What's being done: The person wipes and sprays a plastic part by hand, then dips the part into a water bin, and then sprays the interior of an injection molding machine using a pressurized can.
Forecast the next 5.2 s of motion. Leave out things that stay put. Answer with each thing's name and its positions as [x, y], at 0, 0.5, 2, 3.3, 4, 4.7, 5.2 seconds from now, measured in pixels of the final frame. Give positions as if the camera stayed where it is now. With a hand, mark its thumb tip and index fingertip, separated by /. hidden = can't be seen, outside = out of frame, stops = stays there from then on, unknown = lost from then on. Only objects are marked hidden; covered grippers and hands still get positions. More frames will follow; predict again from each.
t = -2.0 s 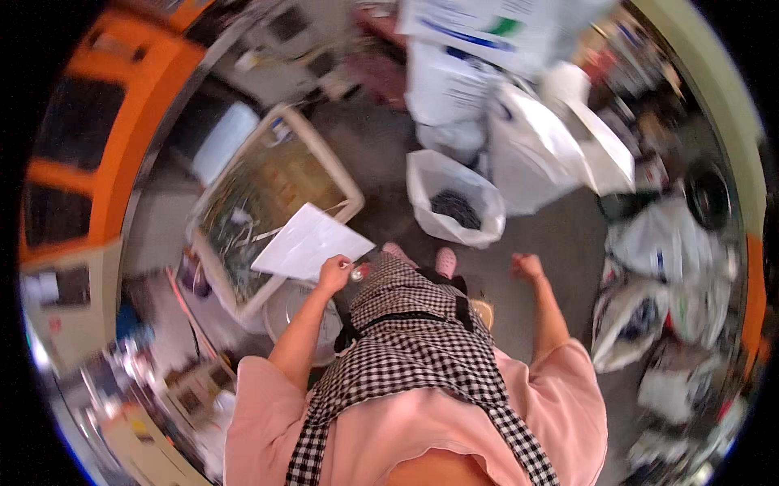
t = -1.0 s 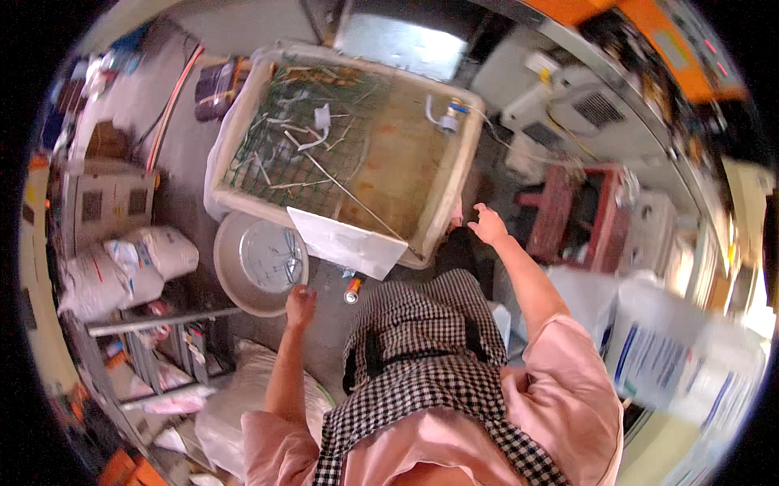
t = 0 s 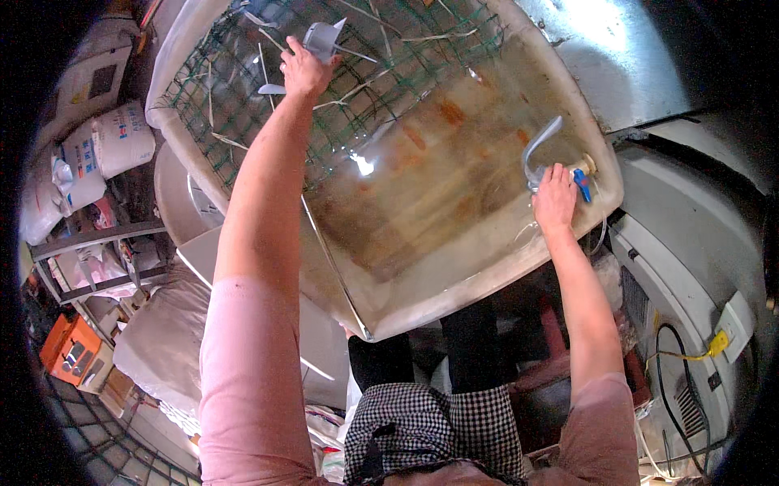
gray plastic jug top with spout and handle: [321, 41] [306, 57] [173, 356] [219, 431] hidden hidden hidden
gray plastic jug top with spout and handle: [539, 177] [535, 179] [354, 269] [226, 456] hidden hidden hidden
left hand: [337, 59]/[291, 39] [315, 76]/[290, 70] [188, 390]/[210, 361] [238, 448]/[241, 426] outside/[327, 475] [284, 401]/[287, 399] [306, 401]/[304, 389]
right hand: [544, 190]/[552, 172] [535, 194]/[548, 177] [422, 285]/[443, 247] [227, 461]/[217, 435] [281, 459]/[270, 446] outside unknown

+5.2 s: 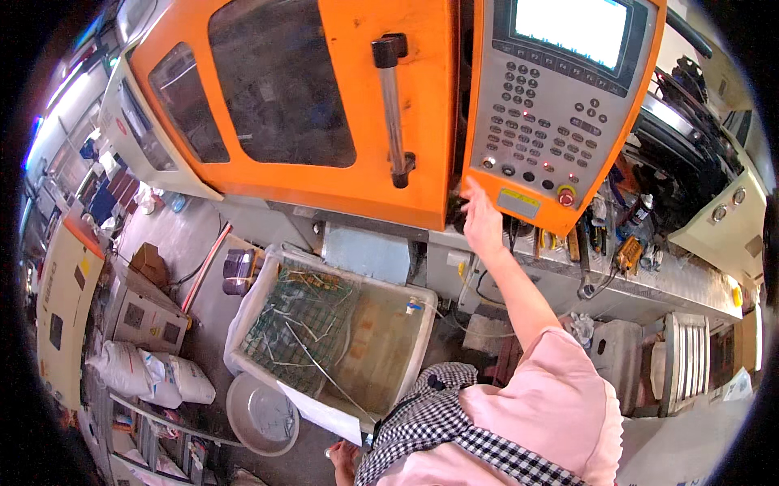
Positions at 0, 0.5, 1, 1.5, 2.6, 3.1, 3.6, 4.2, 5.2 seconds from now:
left hand: [344, 441]/[343, 442] [344, 436]/[344, 441] [350, 424]/[350, 426] [350, 429]/[348, 429] [349, 450]/[350, 452] [358, 460]/[360, 462] [369, 476]/[369, 479] [379, 478]/[381, 480] [365, 461]/[363, 463]
right hand: [470, 203]/[468, 181] [471, 159]/[494, 123] [480, 153]/[501, 110] [479, 157]/[501, 109] [473, 145]/[497, 109] [392, 140]/[396, 139] [392, 141]/[395, 138] [395, 139]/[399, 135] [393, 149]/[397, 143]

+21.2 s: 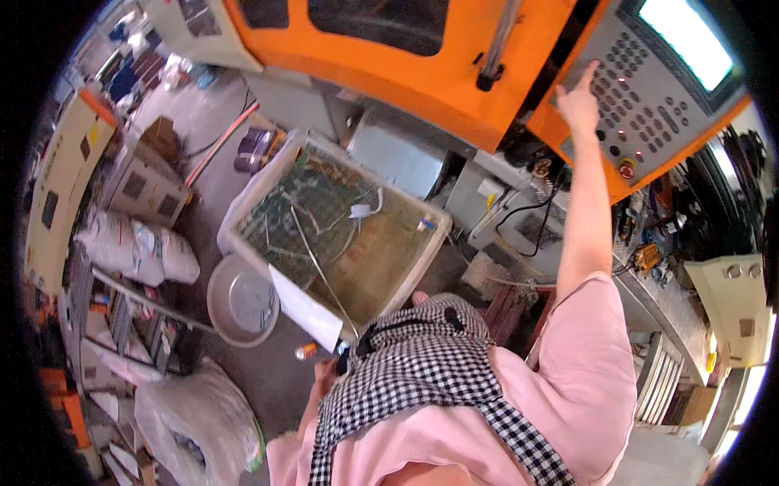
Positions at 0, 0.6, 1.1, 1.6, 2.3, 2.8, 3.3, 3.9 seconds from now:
gray plastic jug top with spout and handle: [360, 211] [360, 211] [360, 211] [367, 225] [349, 217] [316, 194] [299, 194] [297, 228]
left hand: [338, 360]/[335, 362] [338, 380]/[338, 382] [352, 386]/[354, 389] [388, 365]/[391, 368] [387, 348]/[390, 351] [358, 277]/[351, 280] [325, 229]/[312, 231] [322, 233]/[325, 243]
right hand: [559, 85]/[599, 64] [518, 131]/[534, 115] [405, 246]/[413, 240] [384, 244]/[396, 249] [381, 248]/[382, 249] [357, 233]/[352, 225] [335, 217]/[325, 208] [339, 198]/[337, 208]

